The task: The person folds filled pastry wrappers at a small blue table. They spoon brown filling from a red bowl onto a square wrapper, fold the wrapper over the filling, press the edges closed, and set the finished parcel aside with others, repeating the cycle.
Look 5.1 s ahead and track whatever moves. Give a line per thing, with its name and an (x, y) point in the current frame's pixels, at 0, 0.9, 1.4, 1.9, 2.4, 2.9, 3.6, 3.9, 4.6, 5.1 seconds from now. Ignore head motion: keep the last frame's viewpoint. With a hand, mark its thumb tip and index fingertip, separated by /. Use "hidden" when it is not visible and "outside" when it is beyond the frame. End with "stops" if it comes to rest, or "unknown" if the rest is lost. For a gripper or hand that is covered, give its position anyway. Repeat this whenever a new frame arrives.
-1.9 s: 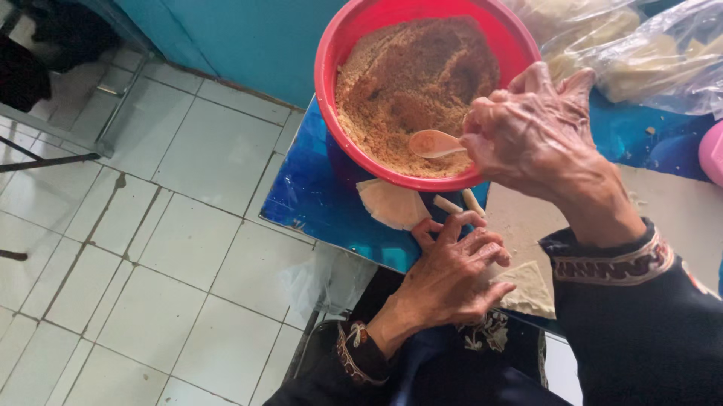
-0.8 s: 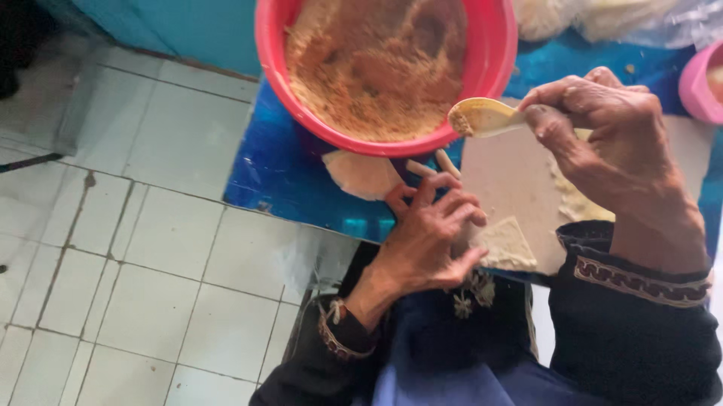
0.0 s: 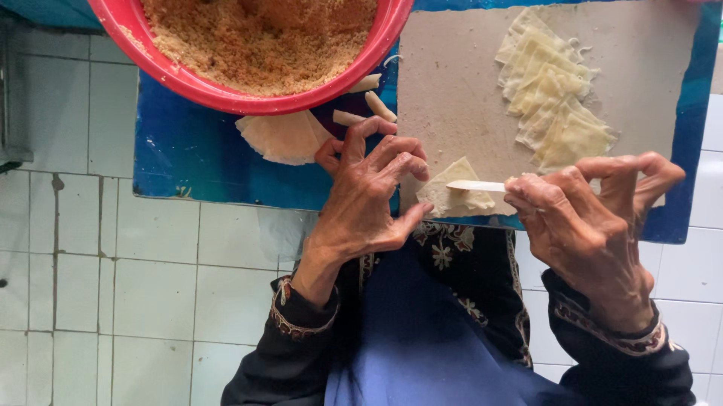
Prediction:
white plastic spoon: (479, 186) (308, 7) (315, 54) stops
pale pastry wrapper: (456, 192) (456, 192) (456, 192) (451, 192) (455, 190) (452, 188) (455, 178) (453, 177) (456, 171) (457, 168)
left hand: (427, 210)/(419, 181) (426, 208)/(419, 178) (420, 209)/(409, 187) (424, 200)/(423, 193) (435, 203)/(445, 181) (431, 217)/(436, 209) (442, 191)/(449, 181) (436, 200)/(446, 188) (437, 191)/(452, 174) (438, 183)/(449, 171)
right hand: (513, 197)/(513, 182) (392, 35)/(366, 2) (496, 212)/(506, 195) (477, 201)/(484, 195) (462, 202)/(466, 189) (467, 211)/(457, 196) (454, 210)/(457, 187) (465, 192)/(463, 182) (465, 191)/(460, 178) (466, 179)/(467, 177)

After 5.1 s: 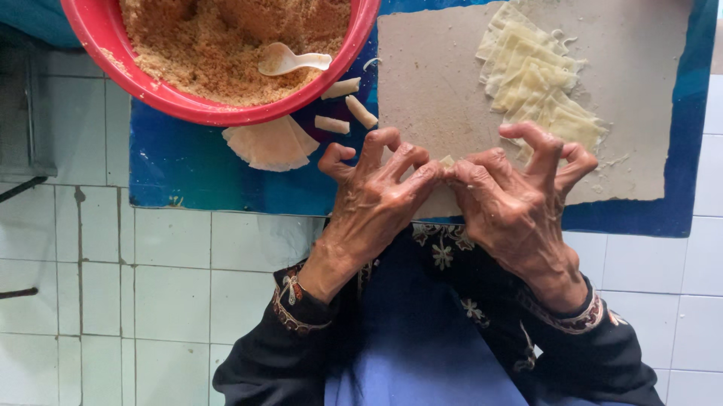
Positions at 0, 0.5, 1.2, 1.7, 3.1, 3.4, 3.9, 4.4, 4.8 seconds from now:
pale pastry wrapper: (445, 166) (447, 165) (444, 161) (440, 156) (338, 98) stops
pale pastry wrapper: (569, 123) (569, 123) (569, 123) (569, 123) (569, 123) (560, 130) (635, 67) (475, 108) (437, 169)
left hand: (427, 181)/(436, 168) (430, 178)/(434, 166) (425, 174)/(434, 159) (417, 175)/(430, 145) (439, 175)/(437, 149) (520, 196)/(531, 156) (508, 193)/(524, 162) (453, 148)/(448, 87) (399, 193)/(402, 187)
right hand: (456, 176)/(456, 174) (454, 178)/(456, 168) (458, 166)/(452, 159) (456, 178)/(452, 150) (552, 161)/(552, 161) (574, 146)/(586, 134) (662, 47)/(652, 47) (482, 106)/(493, 102) (462, 198)/(458, 176)

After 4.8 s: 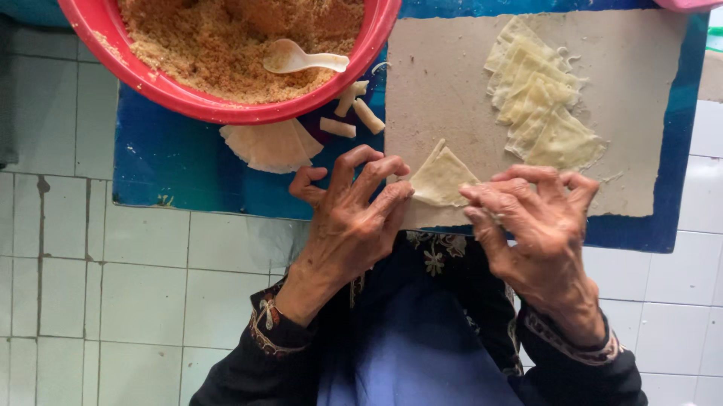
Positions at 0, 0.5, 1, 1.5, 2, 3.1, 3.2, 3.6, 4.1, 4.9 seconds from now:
white plastic spoon: (300, 59) (300, 59) (261, 26) (331, 22) (484, 142) (498, 173) (508, 150) (289, 22) (381, 54) (496, 175)
left hand: (401, 201)/(405, 196) (421, 194)/(411, 171) (427, 193)/(414, 161) (423, 196)/(412, 163) (417, 201)/(408, 170) (417, 201)/(407, 172) (416, 201)/(407, 172) (421, 195)/(409, 161) (418, 198)/(408, 162) (414, 201)/(408, 172)
right hand: (465, 208)/(463, 187) (354, 31)/(360, 15) (295, 0)/(318, 5) outside (546, 136)/(545, 130) (553, 201)/(554, 199) (565, 175)/(571, 167) (346, 14)/(350, 21) (449, 39)/(443, 44) (538, 206)/(544, 201)

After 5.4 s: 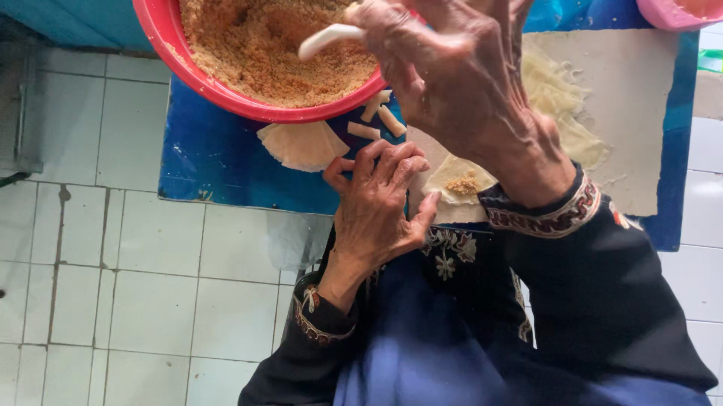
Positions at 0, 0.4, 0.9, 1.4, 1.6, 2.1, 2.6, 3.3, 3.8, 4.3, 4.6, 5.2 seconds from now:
white plastic spoon: (333, 35) (328, 57) stops
pale pastry wrapper: (460, 180) (460, 180) (463, 181) (466, 177) (465, 176) (464, 173) (463, 168) (461, 160) (460, 157) (461, 154) (458, 153) (451, 152)
left hand: (433, 198)/(424, 166) (423, 202)/(420, 180) (424, 199)/(431, 187) (449, 194)/(456, 184) (447, 189)/(455, 184) (440, 193)/(452, 185) (452, 182)/(456, 168) (450, 180)/(451, 164) (449, 174)/(450, 163) (448, 175)/(450, 163) (444, 176)/(452, 160) (430, 166)/(446, 120)
right hand: (398, 46)/(377, 23) (504, 181)/(510, 172) (486, 190)/(495, 182) (477, 196)/(479, 179) (473, 196)/(479, 178) (465, 210)/(469, 187) (467, 186)/(468, 168) (464, 179)/(466, 166) (471, 174)/(474, 166) (465, 171)/(469, 162) (465, 167)/(467, 159) (456, 172)/(460, 142)

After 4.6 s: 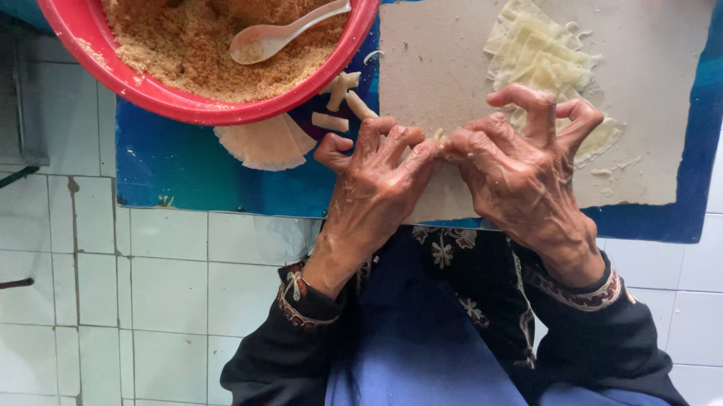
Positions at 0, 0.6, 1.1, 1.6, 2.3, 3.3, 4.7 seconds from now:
pale pastry wrapper: (439, 141) (432, 140) (444, 111) (333, 107) (322, 106) stops
left hand: (427, 166)/(434, 148) (411, 156)/(423, 103) (354, 131)/(326, 104) (311, 150)/(301, 115) (493, 183)/(515, 144) (492, 158)/(536, 122) (483, 166)/(536, 126)
right hand: (451, 154)/(452, 146) (439, 162)/(443, 127) (449, 132)/(459, 80) (366, 127)/(372, 88) (552, 157)/(564, 158) (535, 162)/(547, 150) (539, 142)/(553, 144)

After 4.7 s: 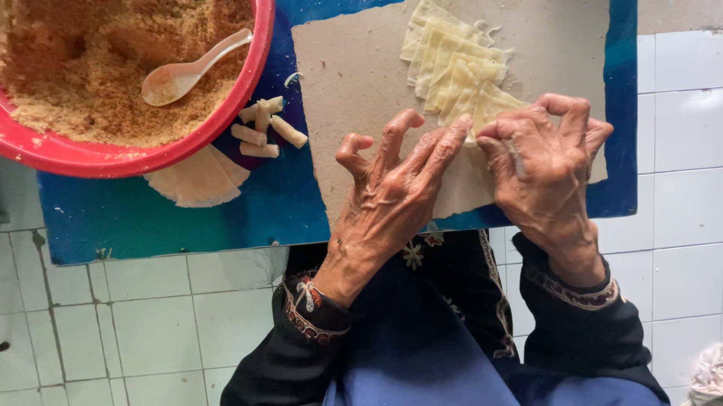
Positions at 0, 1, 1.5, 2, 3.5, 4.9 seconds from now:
white plastic spoon: (191, 74) (191, 74) (191, 74) (191, 74) (191, 74) (159, 17)
pale pastry wrapper: (493, 116) (563, 73) (509, 101) (380, 170) (377, 168) (343, 183)
left hand: (426, 166)/(463, 122) (423, 169)/(456, 141) (436, 178)/(436, 116) (368, 203)/(354, 158) (347, 192)/(357, 183) (388, 202)/(362, 157)
right hand: (474, 136)/(488, 136) (602, 22)/outside (536, 33)/(554, 19) (424, 149)/(412, 120) (423, 175)/(422, 169) (221, 1)/outside

